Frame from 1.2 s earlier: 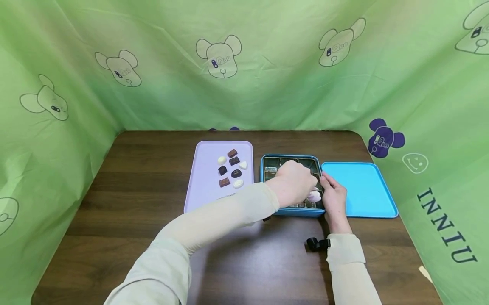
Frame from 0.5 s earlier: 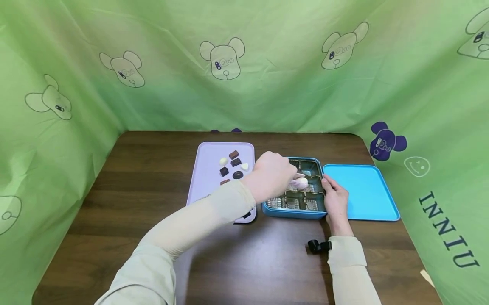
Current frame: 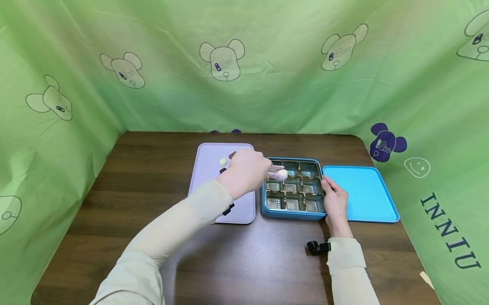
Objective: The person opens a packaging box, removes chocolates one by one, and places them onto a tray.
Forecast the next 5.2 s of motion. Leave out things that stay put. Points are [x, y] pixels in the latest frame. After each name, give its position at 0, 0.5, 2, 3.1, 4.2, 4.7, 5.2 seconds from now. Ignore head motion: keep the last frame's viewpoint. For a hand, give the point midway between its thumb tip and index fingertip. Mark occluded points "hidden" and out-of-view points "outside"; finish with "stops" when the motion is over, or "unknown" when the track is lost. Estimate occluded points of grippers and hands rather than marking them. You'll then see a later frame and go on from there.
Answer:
pink tongs: [272, 172] [250, 165] [204, 177] [196, 162] [174, 172] stops
white oval chocolate: [283, 174] [262, 165] [214, 176] stops
left hand: [274, 175] [257, 168] [212, 179] [204, 165] [182, 182] [185, 188] [186, 189]

